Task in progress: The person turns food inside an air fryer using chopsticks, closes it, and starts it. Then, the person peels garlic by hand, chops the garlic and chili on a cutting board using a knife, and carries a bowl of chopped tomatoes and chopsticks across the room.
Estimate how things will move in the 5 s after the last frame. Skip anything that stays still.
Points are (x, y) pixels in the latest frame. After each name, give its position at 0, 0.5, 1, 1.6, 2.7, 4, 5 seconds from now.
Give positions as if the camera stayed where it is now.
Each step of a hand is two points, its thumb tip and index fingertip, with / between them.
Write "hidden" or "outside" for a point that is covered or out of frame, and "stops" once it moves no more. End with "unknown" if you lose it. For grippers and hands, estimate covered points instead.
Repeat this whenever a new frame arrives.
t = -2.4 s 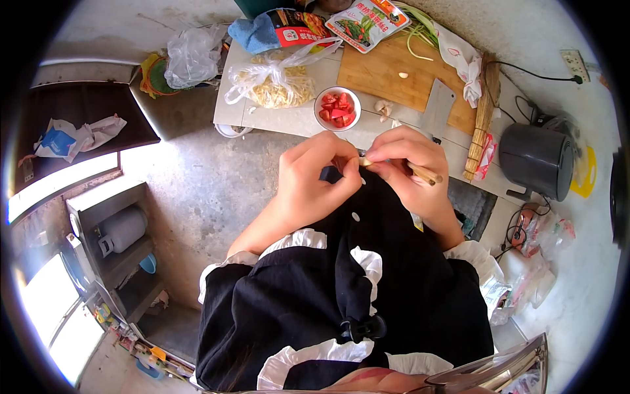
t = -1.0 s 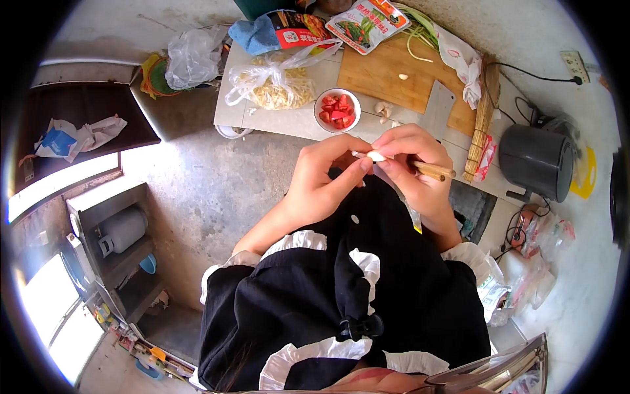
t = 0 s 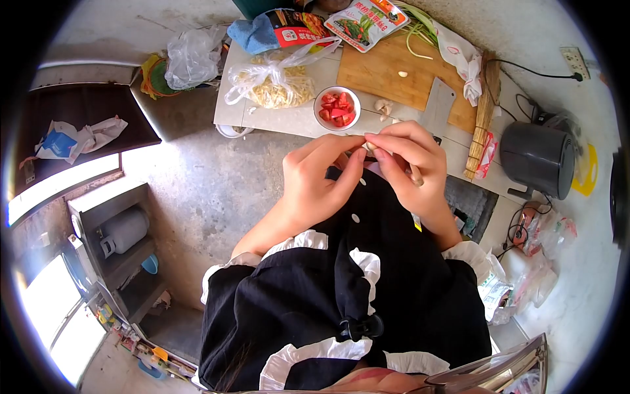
garlic clove: (370, 146) (364, 147) (363, 148) (365, 144) (381, 149) (372, 147) (356, 161)
pair of wooden chopsticks: (413, 172) (407, 178) (405, 181) (403, 179) (417, 171) (412, 164) (398, 166)
left hand: (361, 153)/(362, 140) (357, 150)/(359, 139) (354, 151)/(357, 142) (357, 147)/(360, 136) (354, 144)/(355, 148) (351, 152)/(357, 140) (336, 170)/(343, 165)
right hand: (377, 152)/(370, 135) (369, 154)/(366, 135) (368, 155)/(364, 136) (372, 151)/(369, 132) (380, 155)/(378, 142) (371, 152)/(376, 141) (360, 164)/(361, 152)

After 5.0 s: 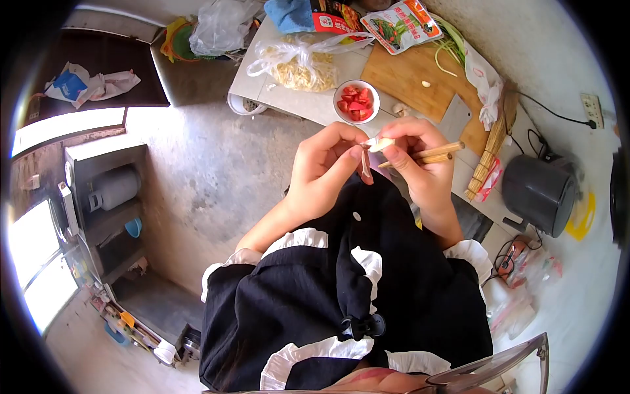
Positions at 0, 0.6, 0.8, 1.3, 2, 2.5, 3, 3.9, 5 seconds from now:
garlic clove: (381, 144) (417, 155) (398, 146) (274, 58) (205, 29) (253, 25) (282, 55) (258, 65) (259, 71)
pair of wooden chopsticks: (421, 157) (456, 160) (438, 146) (305, 53) (228, 17) (295, 18) (337, 59) (315, 76) (310, 77)
left hand: (359, 148)/(367, 145) (399, 152)/(403, 155) (376, 145)/(384, 151) (212, 98)/(212, 99) (196, 38)/(209, 36) (242, 29)/(257, 43) (278, 56)/(290, 69) (261, 74)/(273, 72) (259, 74)/(265, 85)
right hand: (384, 147)/(387, 135) (422, 156)/(420, 143) (404, 146)/(398, 132) (279, 59)/(273, 49) (208, 31)/(205, 20) (254, 29)/(250, 13) (289, 57)/(282, 39) (272, 73)/(259, 54) (269, 72)/(258, 57)

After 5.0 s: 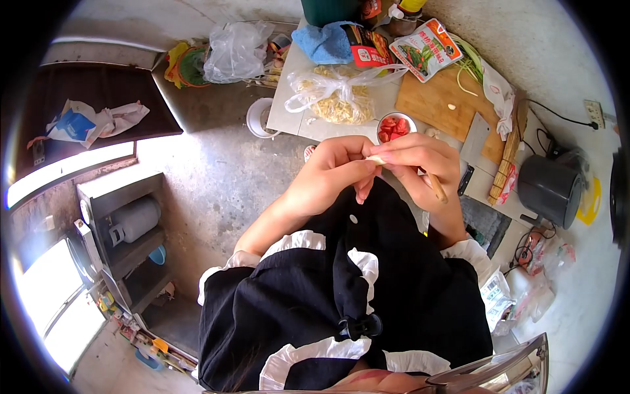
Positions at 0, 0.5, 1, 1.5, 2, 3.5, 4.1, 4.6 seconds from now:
garlic clove: (376, 160) (379, 157) (379, 155) (378, 152) (377, 147) (251, 158) (221, 171) (217, 170)
pair of wooden chopsticks: (432, 180) (431, 172) (430, 168) (425, 159) (423, 152) (284, 161) (248, 171) (243, 169)
left hand: (375, 162)/(379, 170) (377, 163)/(382, 175) (376, 158)/(378, 174) (381, 158)/(382, 173) (373, 153)/(379, 168) (210, 142)/(209, 135) (215, 172)/(223, 169) (216, 177)/(204, 173)
right hand: (384, 161)/(384, 153) (386, 162)/(387, 152) (387, 154)/(384, 150) (385, 146)/(385, 145) (382, 144)/(383, 143) (254, 165)/(252, 155) (228, 175)/(215, 164) (224, 173)/(215, 164)

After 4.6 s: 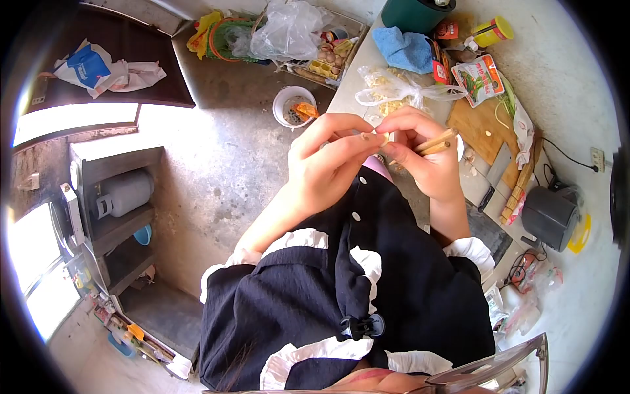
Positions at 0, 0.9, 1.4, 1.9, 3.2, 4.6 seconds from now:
garlic clove: (383, 139) (394, 149) (400, 149) (400, 147) (389, 144) (397, 143)
pair of wooden chopsticks: (424, 148) (430, 161) (435, 160) (436, 157) (432, 197) (435, 177)
left hand: (371, 147)/(377, 138) (382, 157)/(386, 154) (386, 156)/(391, 152) (379, 156)/(392, 150) (376, 148)/(380, 146) (381, 145)/(387, 139)
right hand: (383, 145)/(381, 132) (388, 158)/(389, 145) (395, 157)/(396, 145) (395, 154)/(396, 144) (395, 153)/(395, 141) (399, 151)/(404, 143)

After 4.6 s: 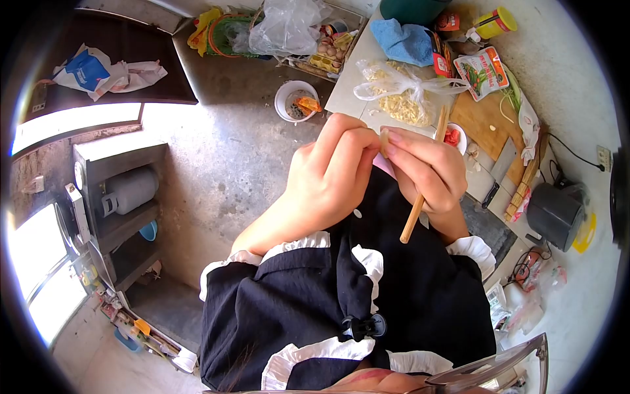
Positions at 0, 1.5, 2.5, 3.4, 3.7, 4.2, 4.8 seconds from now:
garlic clove: (384, 143) (384, 136) (404, 148) (384, 128) (379, 130) (370, 139) (374, 151)
pair of wooden chopsticks: (425, 179) (433, 189) (448, 169) (429, 142) (424, 143) (427, 151) (428, 154)
left hand: (368, 145)/(372, 139) (368, 144)/(370, 132) (368, 147)/(368, 140) (372, 139)/(367, 129) (364, 136)/(360, 128) (355, 142)/(352, 132) (360, 151)/(359, 144)
right hand: (387, 151)/(391, 143) (382, 146)/(392, 136) (402, 154)/(414, 143) (393, 130)/(394, 123) (387, 129)/(385, 120) (382, 142)/(379, 135) (384, 154)/(385, 149)

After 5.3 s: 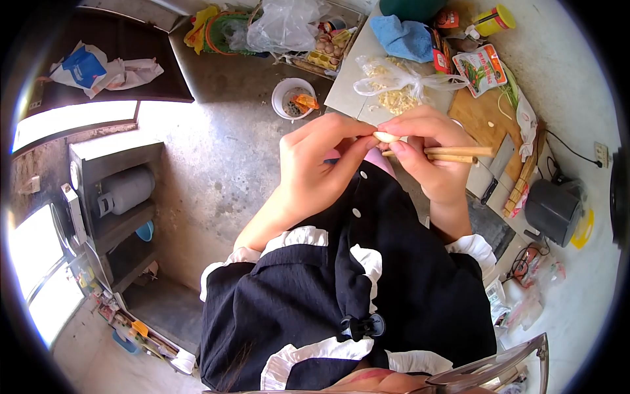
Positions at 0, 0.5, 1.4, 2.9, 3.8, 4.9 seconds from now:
garlic clove: (387, 137) (385, 138) (401, 130) (381, 137) (381, 137) (385, 131)
pair of wooden chopsticks: (438, 154) (440, 168) (441, 144) (441, 155) (433, 158) (434, 146)
left hand: (368, 139)/(369, 129) (367, 136)/(374, 127) (357, 138)/(364, 127) (372, 144)/(380, 148) (374, 140)/(383, 153) (373, 145)/(387, 149)
right hand: (393, 143)/(392, 131) (388, 144)/(392, 130) (412, 136)/(417, 123) (395, 142)/(391, 129) (387, 147)/(379, 125) (390, 139)/(388, 123)

